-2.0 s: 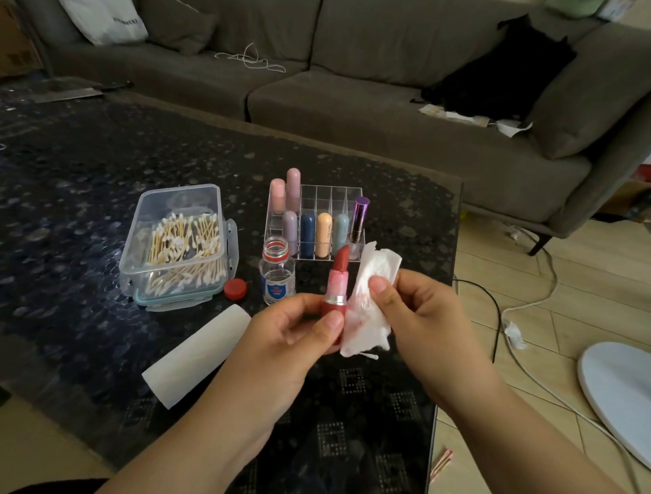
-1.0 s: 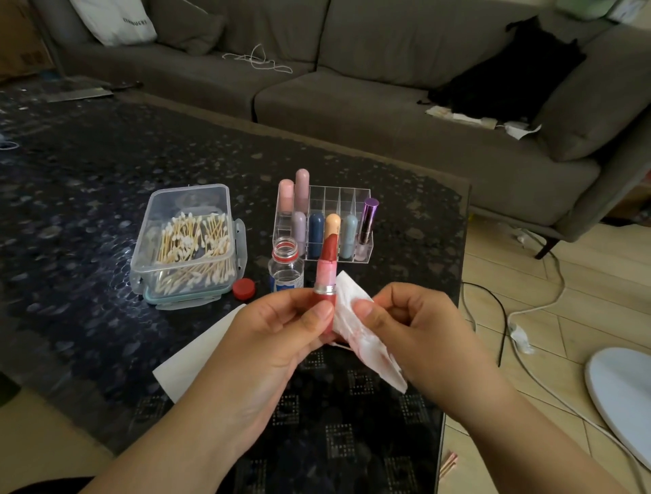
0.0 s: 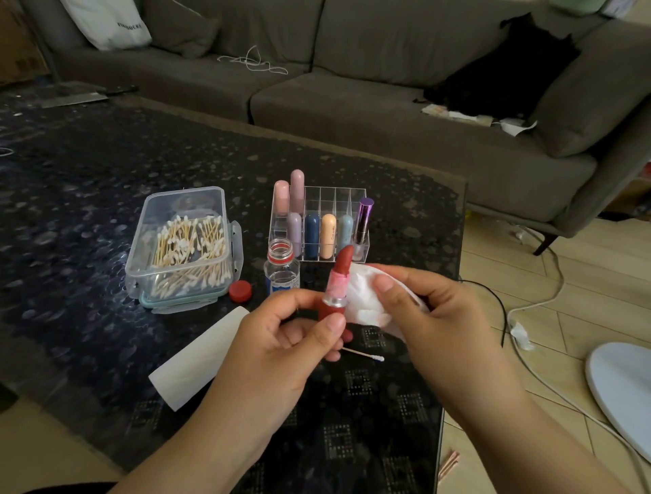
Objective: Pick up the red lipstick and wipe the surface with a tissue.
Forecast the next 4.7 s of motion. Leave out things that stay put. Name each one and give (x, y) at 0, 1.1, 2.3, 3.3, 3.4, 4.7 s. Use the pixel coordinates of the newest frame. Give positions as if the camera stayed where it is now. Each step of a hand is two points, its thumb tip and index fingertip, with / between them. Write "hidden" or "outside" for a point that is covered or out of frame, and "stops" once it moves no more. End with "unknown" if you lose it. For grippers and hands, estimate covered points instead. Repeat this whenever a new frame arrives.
red lipstick with pink sleeve: (337, 291) (343, 293) (347, 295) (357, 286) (358, 285) (364, 284)
stained white tissue: (370, 299) (369, 346) (381, 342) (370, 331) (369, 332) (381, 320)
left hand: (347, 322)/(350, 308) (346, 333)/(358, 330) (360, 332)/(364, 325) (350, 328)/(356, 329) (369, 328)/(357, 325) (341, 313)/(363, 314)
right hand: (373, 280)/(356, 272) (344, 298)/(321, 303) (368, 296)/(325, 288) (363, 291)/(329, 289) (362, 293)/(329, 286) (376, 284)/(335, 277)

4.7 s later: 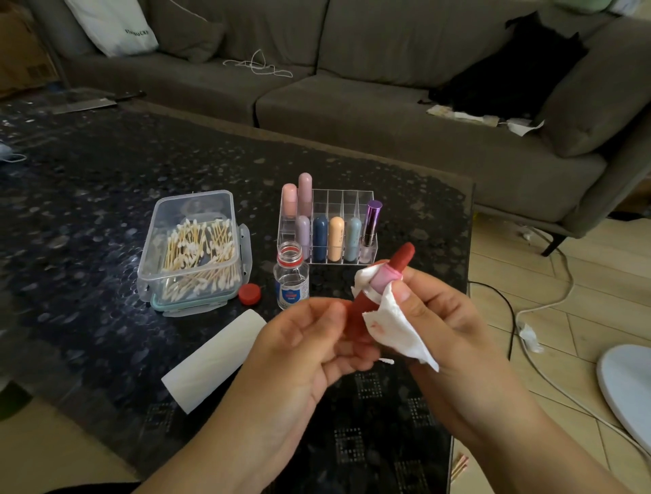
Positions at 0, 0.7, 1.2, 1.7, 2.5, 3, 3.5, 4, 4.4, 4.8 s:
red lipstick with pink sleeve: (376, 288) (378, 294) (376, 289) (364, 294) (329, 297) (306, 312) (311, 314) stops
stained white tissue: (394, 324) (395, 334) (383, 337) (370, 349) (372, 329) (373, 347) (378, 362) (408, 374) (391, 401) (404, 386)
red lipstick cap: hidden hidden hidden hidden (343, 339) (343, 339) (348, 315) (381, 317) (354, 339) (327, 353)
left hand: (354, 317)/(376, 318) (348, 315)/(381, 338) (358, 325)/(373, 319) (360, 336)/(357, 313) (330, 328)/(338, 313) (316, 328)/(315, 325) (321, 321)/(315, 311) (321, 321)/(316, 305) (360, 348)/(373, 338) (359, 360)/(342, 341)
right hand: (388, 288)/(347, 281) (386, 295)/(347, 286) (378, 297)/(343, 288) (373, 301)/(339, 289) (375, 293)/(366, 305) (360, 331)/(350, 295) (345, 317)/(344, 303) (379, 328)/(365, 315) (350, 351)/(337, 332) (371, 369)/(379, 342)

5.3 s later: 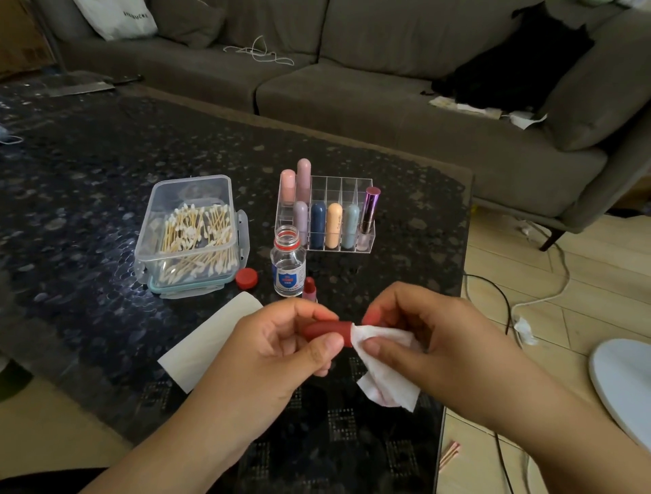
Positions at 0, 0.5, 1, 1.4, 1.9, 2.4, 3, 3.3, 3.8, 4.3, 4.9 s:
stained white tissue: (387, 373) (374, 355) (368, 365) (374, 361) (385, 355) (381, 374) (384, 374) (383, 355) (365, 307) (347, 304) (347, 304)
red lipstick cap: (329, 332) (325, 332) (325, 330) (334, 330) (343, 320) (332, 334) (337, 332) (325, 318) (298, 312) (306, 319) (316, 334)
left hand: (345, 348)/(352, 321) (350, 344)/(359, 320) (352, 348)/(359, 319) (337, 326)/(347, 326) (353, 325)/(346, 281) (341, 348)/(358, 322) (352, 338)/(361, 325) (332, 328)/(344, 310) (303, 319)/(312, 297) (296, 313)/(307, 312) (281, 295)/(278, 300)
right hand: (356, 345)/(354, 336) (342, 329)/(353, 323) (335, 336)/(327, 346) (343, 327)/(359, 319) (350, 327)/(358, 320) (349, 346)/(360, 340) (344, 342)/(359, 328) (350, 325)/(354, 326) (364, 293)/(358, 289) (347, 310)/(328, 261) (317, 339)/(320, 324)

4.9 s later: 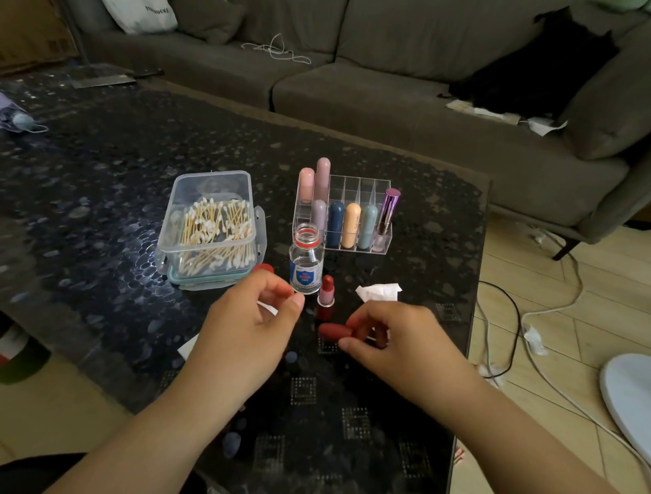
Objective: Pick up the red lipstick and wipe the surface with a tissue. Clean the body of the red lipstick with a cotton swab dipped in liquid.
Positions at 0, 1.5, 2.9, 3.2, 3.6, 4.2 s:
red lipstick cap: (335, 332) (318, 328) stops
wooden cotton swab: hidden (363, 264) (348, 254) (349, 255) (369, 237) (388, 268)
small clear bottle with blue label: (306, 260) (306, 260) (316, 251) (320, 251) (306, 247) (301, 264)
left hand: (301, 291)/(299, 297) (280, 265)/(272, 236) (300, 273)/(306, 231) (302, 275)/(312, 230) (317, 262)/(302, 230) (301, 276)/(286, 238)
right hand: (335, 337)/(338, 323) (369, 266)/(366, 271) (365, 255)/(352, 248) (366, 253)/(349, 248) (378, 241)/(377, 241) (397, 270)/(394, 275)

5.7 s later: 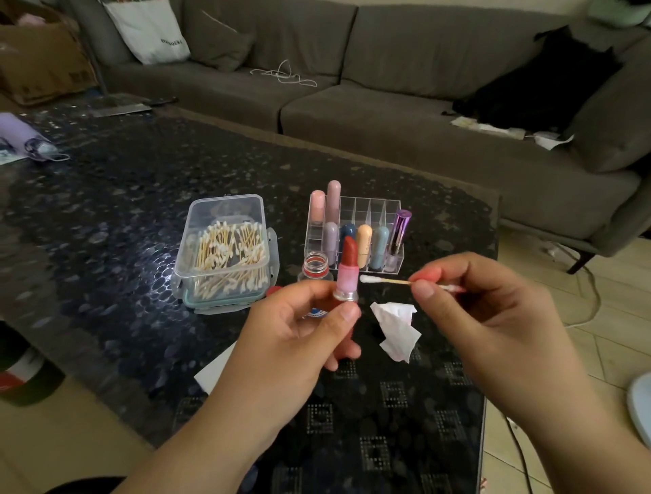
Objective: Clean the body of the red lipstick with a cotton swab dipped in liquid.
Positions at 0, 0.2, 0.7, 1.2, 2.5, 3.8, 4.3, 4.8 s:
red lipstick with pink sleeve: (347, 285) (350, 287) (358, 289) (361, 287) (370, 286) stops
wooden cotton swab: (407, 283) (408, 278) (412, 277) (419, 273) (416, 273) (424, 270) stops
left hand: (359, 313)/(363, 289) (364, 314)/(368, 291) (368, 321)/(376, 297) (372, 319)/(384, 293) (383, 323)/(384, 303) (376, 315)/(394, 311) (372, 313)/(397, 312) (365, 307)/(408, 314)
right hand: (403, 289)/(406, 286) (415, 286)/(407, 281) (418, 285)/(411, 281) (422, 280)/(416, 284) (429, 282)/(417, 283) (425, 276)/(422, 282) stops

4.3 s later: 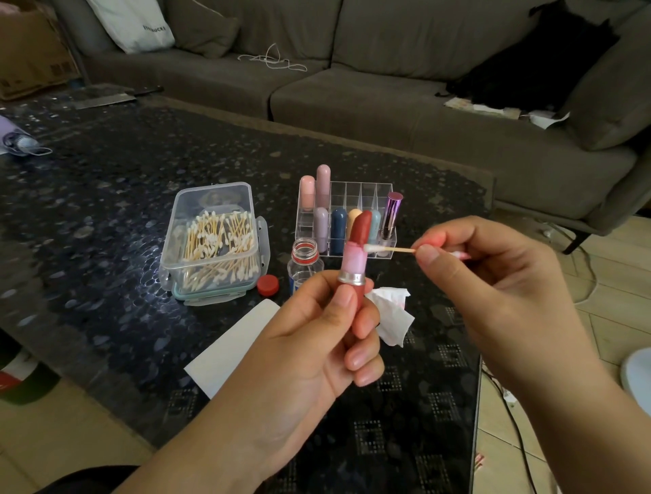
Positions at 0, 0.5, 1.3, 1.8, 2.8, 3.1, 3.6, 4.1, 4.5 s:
wooden cotton swab: (411, 251) (412, 249) (414, 249) (415, 247) (419, 249) (418, 250) (400, 267) (409, 251) (404, 257)
left hand: (358, 296)/(383, 295) (351, 291)/(396, 297) (366, 295)/(378, 294) (356, 285)/(395, 301) (360, 284)/(398, 299) (353, 282)/(396, 302) (351, 282)/(391, 298) stops
right hand: (411, 256)/(413, 265) (409, 254)/(414, 263) (417, 254)/(415, 263) (424, 254)/(419, 266) (426, 254)/(421, 266) (426, 257)/(419, 266) (410, 269)/(400, 277) (422, 252)/(407, 263) (401, 257)/(406, 271)

